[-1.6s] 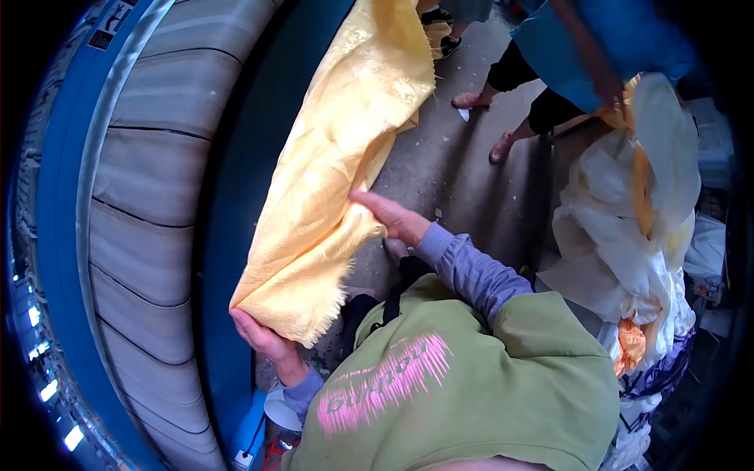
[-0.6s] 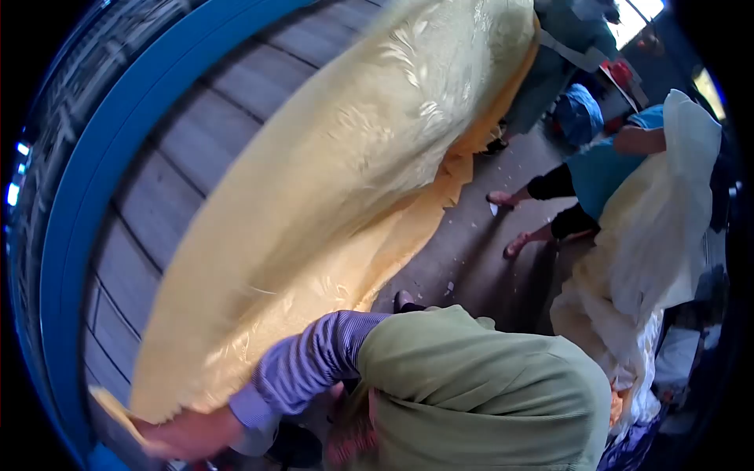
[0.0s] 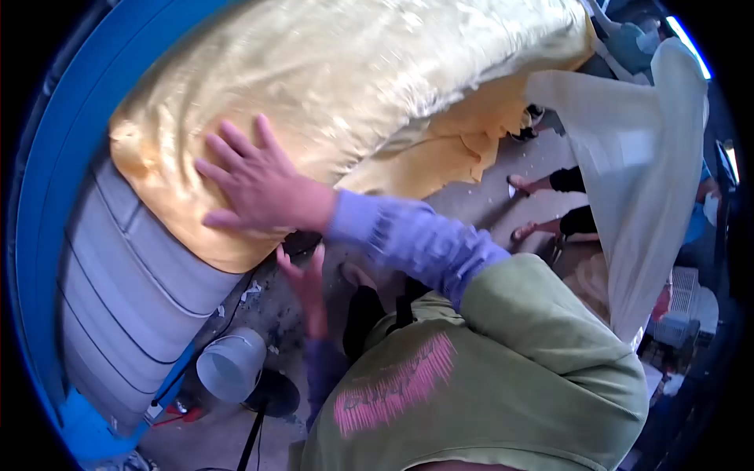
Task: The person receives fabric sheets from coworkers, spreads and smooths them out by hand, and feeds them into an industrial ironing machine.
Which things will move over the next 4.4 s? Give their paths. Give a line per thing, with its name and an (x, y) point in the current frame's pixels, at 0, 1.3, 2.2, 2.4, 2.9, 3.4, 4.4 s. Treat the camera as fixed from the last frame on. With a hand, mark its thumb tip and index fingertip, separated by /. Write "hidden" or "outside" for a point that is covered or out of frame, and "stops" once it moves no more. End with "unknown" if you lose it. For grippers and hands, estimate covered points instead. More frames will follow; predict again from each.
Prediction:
yellow satin sheet: (348, 100) (356, 57) (341, 123) hidden hidden hidden hidden
white satin sheet: (636, 165) (636, 165) (636, 165) (636, 165) (636, 165) (642, 189) (475, 184)
left hand: (318, 247)/(287, 240) (263, 309)/(264, 304) (233, 336)/(223, 327) (421, 251)/(418, 236) (480, 218)/(473, 205) (585, 223)/(575, 190) (499, 210)/(470, 179)
right hand: (210, 221)/(202, 156) (420, 217)/(413, 210) (493, 275)/(486, 279) (518, 283)/(512, 283) (624, 290)/(636, 313) (623, 202)/(636, 210) (460, 279)/(463, 277)

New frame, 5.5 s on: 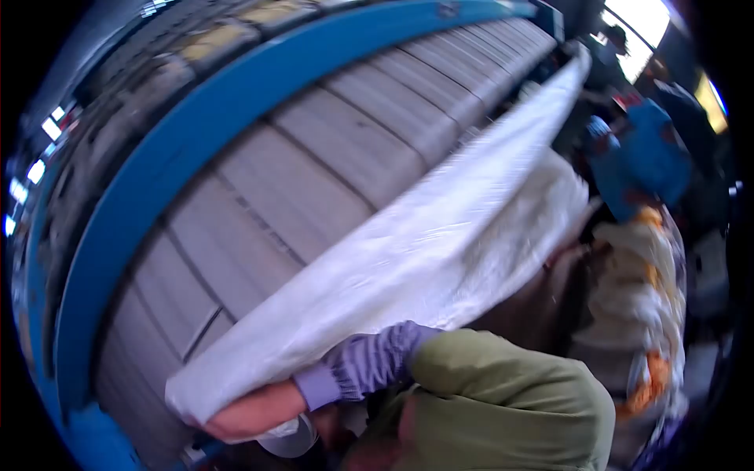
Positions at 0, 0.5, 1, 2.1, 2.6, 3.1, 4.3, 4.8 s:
white satin sheet: (412, 247) (348, 185) (340, 196) (323, 248) (309, 235) (373, 183) stops
lavender-gray satin sheet: hidden hidden hidden (627, 234) (627, 234) (627, 234) (596, 175) (601, 135)
left hand: (307, 383)/(296, 376) (268, 357)/(274, 337) (282, 362)/(284, 352) (267, 378)/(270, 377) (276, 379)/(273, 375) (326, 376)/(321, 373) (500, 228)/(491, 226) (540, 184)/(539, 180)
right hand: (203, 411)/(204, 401) (240, 302)/(230, 250) (217, 264)/(211, 225) (408, 327)/(406, 320) (404, 323)/(403, 318) (478, 274)/(478, 265) (581, 200)/(588, 202) (538, 208)/(527, 208)

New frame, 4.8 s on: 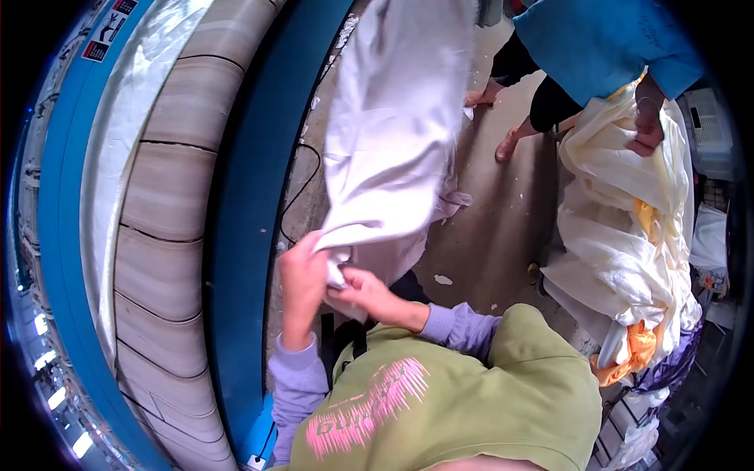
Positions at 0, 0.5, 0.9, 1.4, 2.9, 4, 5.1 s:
lavender-gray satin sheet: (395, 135) (228, 205) (214, 203) (122, 158) (204, 93) (204, 93) hidden
white satin sheet: hidden hidden hidden (86, 96) (86, 96) (480, 8) (231, 153)
left hand: (324, 251)/(326, 232) (266, 326)/(258, 312) (252, 305)/(258, 301) (248, 240)/(253, 224) (307, 276)/(308, 262) (381, 148)/(361, 129) (119, 286)/(115, 240)
right hand: (336, 290)/(327, 283) (352, 239)/(298, 247) (263, 310)/(268, 278) (104, 247)/(109, 233) (495, 219)/(513, 219) (352, 73)/(340, 90) (433, 112)/(455, 106)

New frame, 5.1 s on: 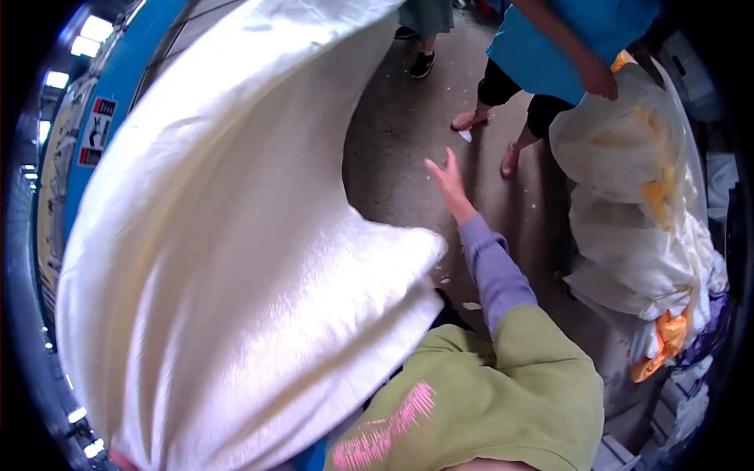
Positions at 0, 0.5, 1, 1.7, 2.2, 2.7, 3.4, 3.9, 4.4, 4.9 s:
white satin sheet: (242, 253) (297, 195) (367, 183) (289, 291) (176, 343) (170, 336) (200, 297) (220, 248) (213, 287) (213, 287)
white satin sheet: hidden hidden (153, 388) (153, 388) (153, 388) (153, 388) (153, 388) (153, 388) (430, 196) (327, 225)
left hand: (177, 391)/(161, 348) (158, 284)/(155, 267) (327, 184)/(316, 187) (343, 397)/(330, 351) (273, 406)/(272, 397) (254, 390)/(251, 379) (271, 397)/(273, 388) (263, 413)/(264, 406) (452, 343)/(418, 282) (230, 289)/(233, 273)
right hand: (422, 164)/(444, 150) (393, 193)/(394, 205) (338, 305)/(334, 285) (306, 408)/(314, 405) (158, 447)/(177, 445) (198, 399)/(174, 374) (308, 344)/(298, 335) (522, 238)/(524, 235) (389, 259)/(382, 256) (347, 338)/(341, 319)

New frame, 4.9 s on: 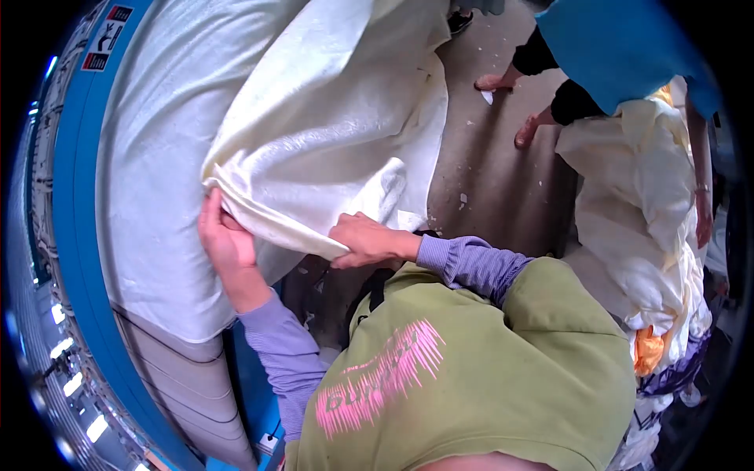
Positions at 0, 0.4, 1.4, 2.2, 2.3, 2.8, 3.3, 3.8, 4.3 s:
white satin sheet: (336, 135) (354, 169) (170, 391) (164, 226) (156, 242) (190, 188) (196, 147) (217, 102) (217, 102)
white satin sheet: hidden hidden hidden (639, 349) (639, 349) (639, 349) (639, 349) (639, 349) (644, 31)
left hand: (217, 190)/(223, 174) (264, 215)/(271, 219) (276, 367)/(266, 338) (253, 287)/(252, 280) (257, 298)/(252, 290) (244, 315)/(247, 304) (229, 345)/(232, 336) (290, 264)/(293, 257) (324, 228)/(323, 218)
right hand: (335, 263)/(332, 243) (356, 299)/(351, 280) (203, 427)/(184, 424) (147, 331)/(129, 307) (156, 342)/(137, 325) (485, 207)/(476, 197) (453, 203)/(454, 199) (551, 223)/(555, 228) (576, 49)/(605, 55)

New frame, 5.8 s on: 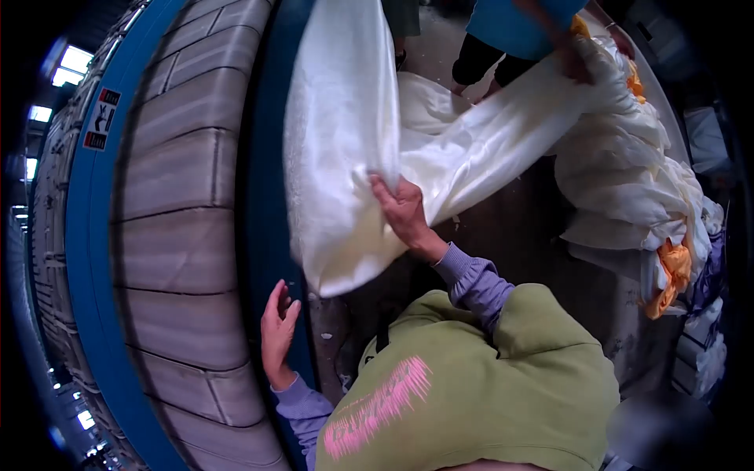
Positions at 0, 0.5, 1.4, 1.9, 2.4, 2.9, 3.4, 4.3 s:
white satin sheet: (377, 159) (370, 150) (314, 193) (214, 457) (280, 424) outside (233, 464) (249, 375)
left hand: (286, 297)/(281, 281) (210, 252)/(212, 240) (327, 384)/(321, 384) (180, 455)/(187, 444) outside/(250, 467) outside outside outside
right hand: (365, 183)/(362, 182) (314, 322)/(304, 315) (347, 436)/(353, 422) (322, 463)/(329, 460) outside outside outside outside

